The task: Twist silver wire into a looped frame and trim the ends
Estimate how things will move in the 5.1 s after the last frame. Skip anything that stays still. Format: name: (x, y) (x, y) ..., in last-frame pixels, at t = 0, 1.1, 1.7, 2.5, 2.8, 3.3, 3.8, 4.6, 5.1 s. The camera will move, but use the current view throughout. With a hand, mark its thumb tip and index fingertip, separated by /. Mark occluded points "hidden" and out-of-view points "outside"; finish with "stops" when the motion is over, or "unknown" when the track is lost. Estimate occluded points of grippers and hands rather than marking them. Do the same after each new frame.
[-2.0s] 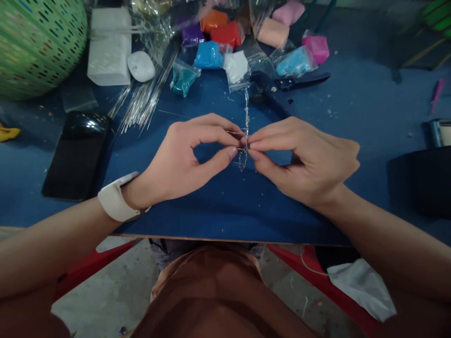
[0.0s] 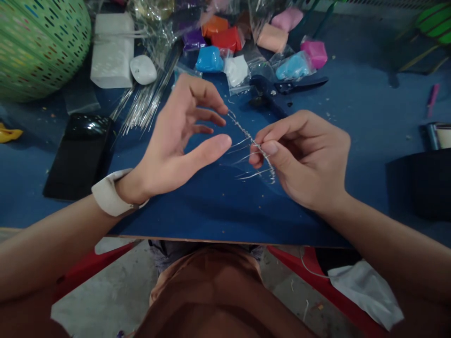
looped silver wire frame: (252, 146) (249, 135) (251, 132) (251, 128) (251, 126) (250, 129) (248, 125) (252, 125) (253, 123)
left hand: (237, 141)/(228, 112) (238, 157)/(241, 158) (235, 148)/(246, 155) (244, 153)/(248, 155) (245, 151)/(244, 154) (248, 151)/(247, 155) (241, 147)/(244, 155) (244, 154)/(248, 151) (254, 153)/(245, 153)
right hand: (254, 149)/(263, 149) (246, 152)/(247, 167) (253, 151)/(246, 157) (261, 151)/(247, 160) (256, 150)/(245, 156) (252, 151)/(244, 155) (248, 150)/(239, 156) (247, 150)/(244, 158) (251, 148)/(242, 159)

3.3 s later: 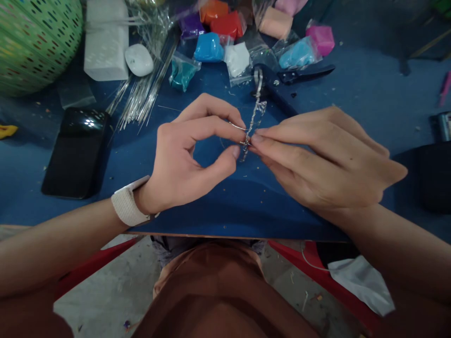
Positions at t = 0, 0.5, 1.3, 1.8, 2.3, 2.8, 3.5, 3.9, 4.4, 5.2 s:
looped silver wire frame: (252, 119) (250, 116) (254, 115) (255, 114) (247, 116) (253, 106) (262, 104) (273, 100) (269, 98) (263, 99)
left hand: (250, 143)/(249, 147) (243, 140)/(246, 148) (246, 147)/(250, 144) (256, 146)/(246, 146) (254, 145)/(247, 141) (243, 139)/(247, 143) (251, 146)/(243, 133) (254, 151)/(247, 138) (271, 144)/(255, 148) (251, 139)/(252, 148)
right hand: (255, 144)/(245, 148) (249, 143)/(241, 150) (249, 144)/(246, 151) (253, 140)/(244, 152) (256, 130)/(244, 142) (256, 135)/(246, 149) (252, 141)/(248, 144) (257, 137)/(256, 145) (264, 128)/(254, 135) (255, 139)/(262, 135)

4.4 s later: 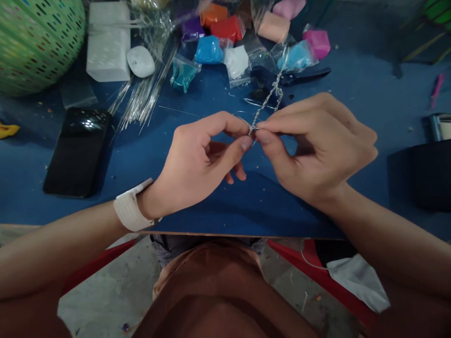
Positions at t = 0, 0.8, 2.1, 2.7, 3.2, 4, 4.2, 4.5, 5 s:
looped silver wire frame: (268, 99) (263, 99) (263, 104) (267, 106) (265, 105) (272, 110) (271, 112) (267, 108) (261, 106)
left hand: (270, 143)/(255, 146) (251, 138)/(252, 147) (246, 139)/(248, 147) (248, 141)/(255, 149) (246, 136)/(249, 145) (248, 144)/(257, 153) (249, 143)/(256, 150) (247, 139)/(253, 148) (243, 136)/(244, 141)
right hand: (264, 127)/(254, 134) (255, 138)/(262, 134) (243, 156)/(279, 144) (249, 145)/(268, 140) (247, 148)/(262, 144) (260, 154)/(247, 157) (254, 154)/(244, 152) (249, 146)/(249, 152) (251, 137)/(257, 144)

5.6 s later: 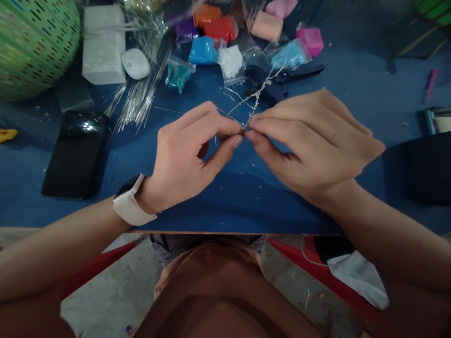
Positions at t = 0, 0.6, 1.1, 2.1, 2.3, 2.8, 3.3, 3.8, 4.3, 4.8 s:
looped silver wire frame: (249, 100) (251, 104) (246, 100) (254, 107) (253, 105) (250, 108) (247, 102) (251, 93) (242, 86) (244, 96)
left hand: (239, 135)/(240, 140) (237, 133)/(239, 140) (240, 130)/(238, 137) (239, 136)/(246, 142) (240, 140)/(248, 141) (241, 142)/(245, 151) (242, 131)/(246, 137) (234, 132)/(248, 132) (230, 123)/(241, 121) (235, 131)/(244, 130)
right hand: (245, 128)/(241, 136) (241, 129)/(247, 149) (243, 136)/(242, 144) (254, 136)/(243, 149) (247, 133)/(246, 148) (235, 140)/(235, 139) (249, 122)/(247, 143) (234, 127)/(256, 146) (236, 128)/(244, 144) (231, 137)/(238, 151)

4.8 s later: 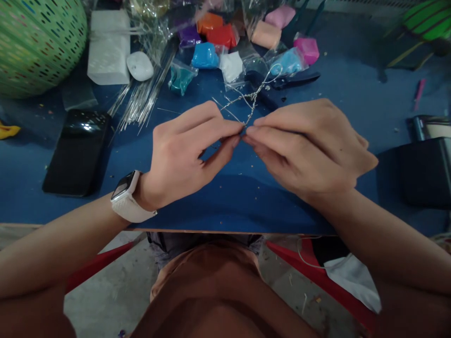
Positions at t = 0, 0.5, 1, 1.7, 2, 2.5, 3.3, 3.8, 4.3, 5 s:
looped silver wire frame: (245, 100) (245, 100) (242, 94) (241, 96) (242, 96) (247, 96) (250, 115) (250, 115) (249, 115) (243, 123)
left hand: (235, 132)/(244, 132) (237, 136)/(243, 133) (238, 131)/(243, 126) (233, 133)/(244, 126) (238, 131)/(243, 127) (237, 128)/(245, 127) (238, 135)/(243, 137) (243, 136)/(248, 142) (242, 134)/(246, 138) (238, 138)/(240, 144)
right hand: (232, 138)/(238, 151) (237, 134)/(243, 136) (241, 124)/(241, 131) (233, 128)/(239, 136) (234, 123)/(241, 139) (243, 117)/(245, 142) (242, 136)/(239, 143) (248, 131)/(244, 136) (243, 130)/(247, 142) (243, 134)/(247, 149)

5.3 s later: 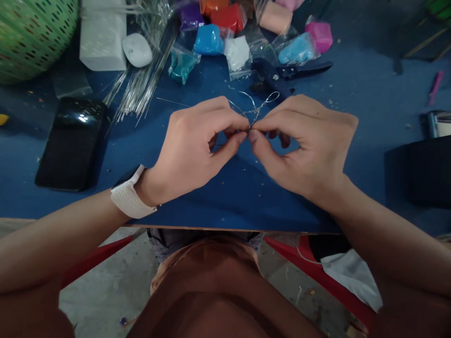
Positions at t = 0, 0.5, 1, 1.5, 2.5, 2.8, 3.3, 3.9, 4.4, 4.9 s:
looped silver wire frame: (250, 109) (247, 108) (241, 97) (260, 112) (225, 153) (225, 151) (225, 156) stops
left hand: (237, 134)/(247, 139) (237, 132)/(242, 140) (247, 123)/(238, 141) unknown
right hand: (254, 126)/(248, 145) (239, 126)/(247, 141) (238, 115)/(252, 138) (269, 113)/(262, 133) (252, 152)/(244, 163) (253, 146)/(243, 161) (253, 147)/(244, 157) (251, 151)/(243, 156) (250, 151)/(243, 159) (248, 146)/(242, 158)

